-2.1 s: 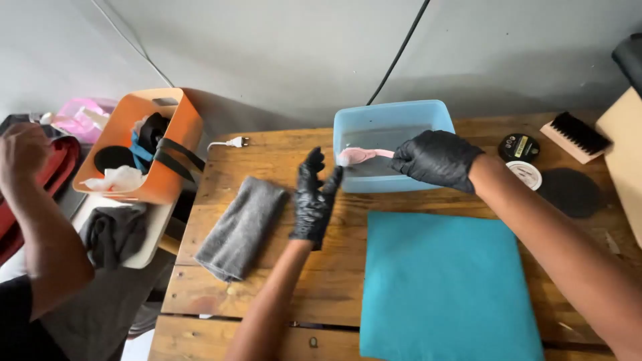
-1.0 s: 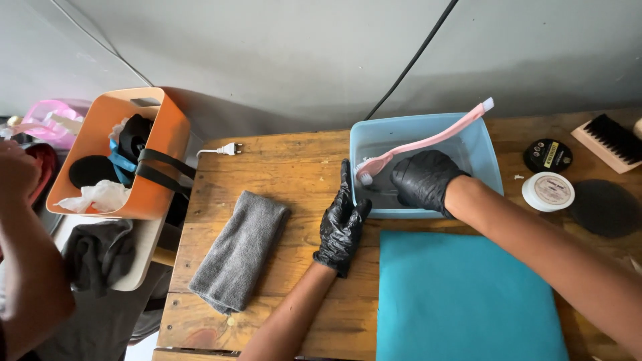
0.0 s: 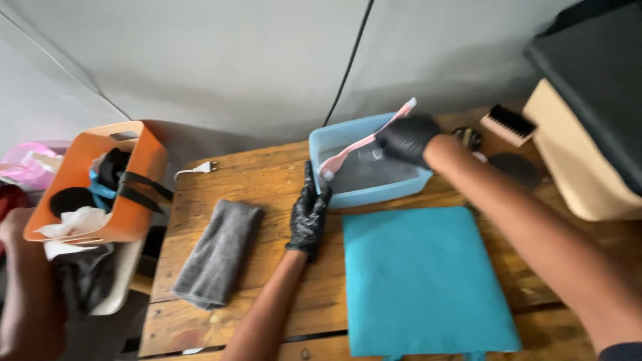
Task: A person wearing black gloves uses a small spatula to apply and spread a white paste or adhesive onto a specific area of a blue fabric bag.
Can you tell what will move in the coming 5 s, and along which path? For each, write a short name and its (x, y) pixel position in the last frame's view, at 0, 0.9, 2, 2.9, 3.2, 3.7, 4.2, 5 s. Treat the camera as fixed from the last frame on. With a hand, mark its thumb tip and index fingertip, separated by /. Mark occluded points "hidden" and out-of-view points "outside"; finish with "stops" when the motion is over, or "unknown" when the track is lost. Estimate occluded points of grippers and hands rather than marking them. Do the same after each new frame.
small toothbrush-like applicator: (377, 153) (417, 149) (447, 161) (377, 219) (388, 222) (376, 219) (377, 239) (381, 220)
light blue plastic tub: (370, 160) (391, 161) (391, 155) stops
left hand: (336, 174)/(320, 169) (349, 187)/(322, 162) (404, 279)/(385, 230) (355, 252)/(341, 208) (369, 263)/(350, 213) (359, 251)/(348, 221) (361, 264)/(348, 218) (361, 262)/(350, 216)
right hand: (383, 155)/(390, 152) (429, 151)/(440, 160) (464, 157)/(471, 162) (393, 223)/(384, 211) (408, 225)/(397, 213) (392, 222)/(388, 216) (392, 241)/(381, 232) (400, 225)/(391, 215)

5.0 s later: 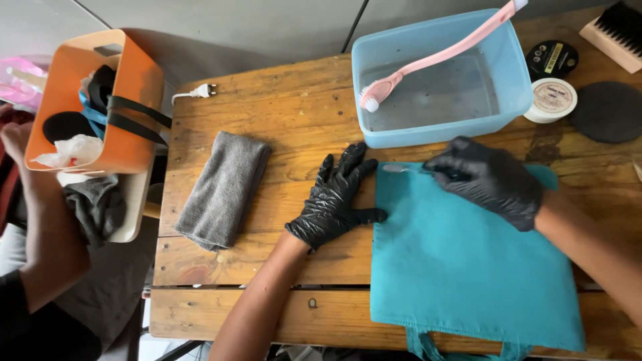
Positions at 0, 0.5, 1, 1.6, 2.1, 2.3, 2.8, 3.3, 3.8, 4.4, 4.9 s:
small toothbrush-like applicator: (414, 169) (408, 192) (416, 184) (426, 191) (420, 171) (437, 165) (432, 194) (428, 197) (431, 205) (432, 185) (433, 202)
left hand: (383, 216)/(375, 161) (383, 219)/(368, 150) (375, 192)/(348, 124) (384, 212)/(355, 143) (382, 211)/(374, 152) (383, 212)/(379, 157) (383, 211)/(384, 160) (385, 219)/(382, 156) (380, 228)/(380, 167) stops
right hand: (437, 177)/(427, 165) (427, 195)/(418, 179) (437, 186)/(433, 175) (450, 193)/(436, 183) (442, 178)/(432, 165) (460, 171)/(453, 159) (458, 196)/(441, 186) (451, 199)/(436, 189) (451, 207)/(444, 195) (452, 190)/(448, 176) (451, 200)/(443, 186)

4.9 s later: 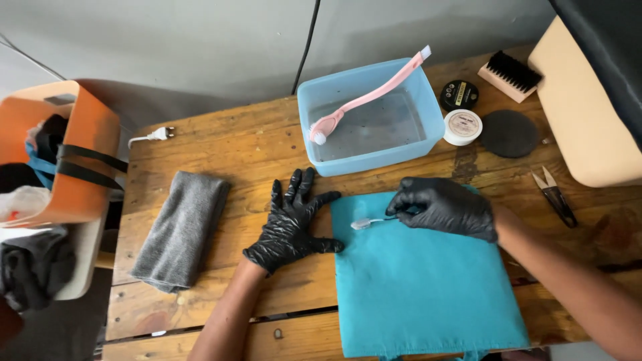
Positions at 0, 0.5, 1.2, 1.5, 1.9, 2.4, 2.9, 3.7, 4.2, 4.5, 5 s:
small toothbrush-like applicator: (381, 220) (370, 113) (387, 207) (384, 213) (380, 202) (384, 213) (383, 221) (371, 201) (364, 218) (359, 210) (379, 195)
right hand: (395, 216)/(388, 204) (379, 120)/(379, 112) (408, 208)/(395, 197) (402, 212)/(391, 203) (397, 205)/(392, 195) (397, 213)/(393, 204) (395, 221)/(391, 208) (384, 206)/(383, 197) (375, 224)/(372, 214) (367, 220)/(366, 208) (398, 197)/(387, 188)

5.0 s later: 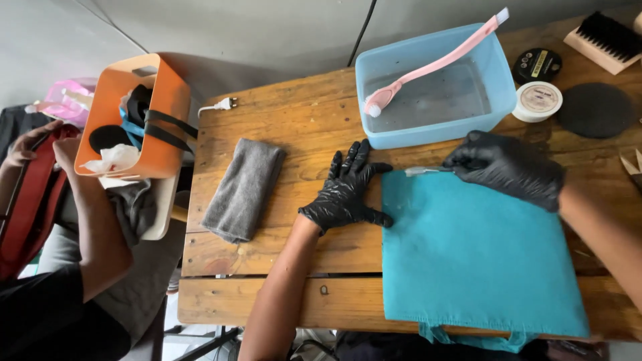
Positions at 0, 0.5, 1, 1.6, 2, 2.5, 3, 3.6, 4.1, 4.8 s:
small toothbrush-like applicator: (435, 169) (441, 177) (424, 191) (418, 191) (449, 196) (413, 192) (426, 178) (425, 186) (449, 169) (442, 180)
right hand: (456, 173)/(445, 163) (462, 180)/(451, 175) (435, 196)/(436, 186) (431, 194)/(428, 180) (468, 193)/(456, 188) (422, 194)/(418, 182) (438, 185)/(438, 171) (438, 190)/(436, 185) (472, 172)/(460, 163) (463, 185)/(453, 177)

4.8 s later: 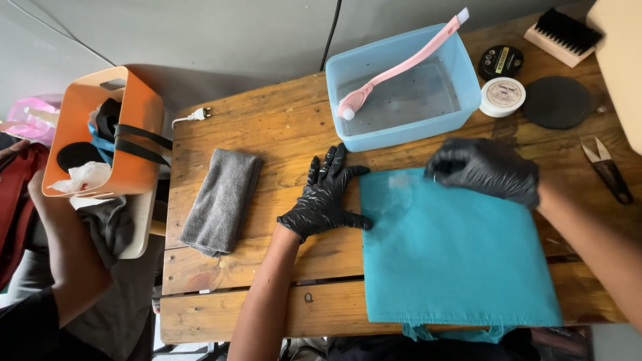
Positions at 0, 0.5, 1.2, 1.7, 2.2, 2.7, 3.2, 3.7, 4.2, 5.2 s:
small toothbrush-like applicator: (417, 178) (412, 191) (400, 174) (391, 184) (385, 193) (397, 175) (418, 173) (404, 196) (422, 170) (399, 193)
right hand: (437, 182)/(428, 174) (423, 191)/(422, 181) (411, 180)/(409, 166) (402, 189)/(402, 179) (394, 193)/(392, 182) (408, 181)/(408, 168) (438, 179)/(428, 171) (422, 194)/(413, 185) (442, 175)/(432, 165) (407, 193)/(405, 180)

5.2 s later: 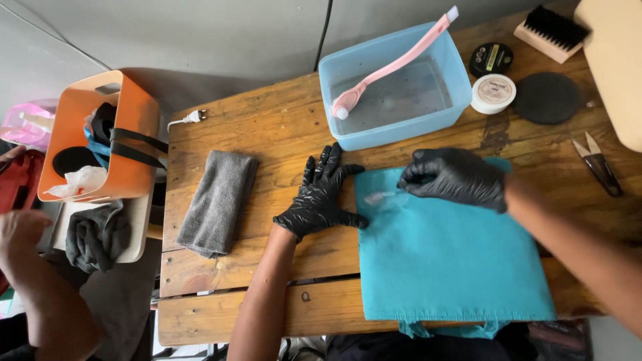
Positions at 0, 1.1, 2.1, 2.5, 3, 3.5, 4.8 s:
teal fabric tote bag: (448, 239) (448, 239) (448, 239) (459, 252) stops
small toothbrush-like applicator: (393, 193) (425, 197) (401, 136) (396, 92) (418, 121) (411, 212) (438, 197)
left hand: (368, 229)/(361, 167) (365, 228)/(359, 170) (364, 229)/(359, 172) (375, 195)/(367, 195) (356, 213)/(353, 219) (363, 222)/(362, 184) (367, 219)/(361, 173)
right hand: (401, 192)/(399, 179) (444, 195)/(430, 188) (419, 145)/(413, 134) (408, 91)/(419, 98) (440, 131)/(437, 124) (430, 235)/(420, 211) (452, 219)/(446, 197)

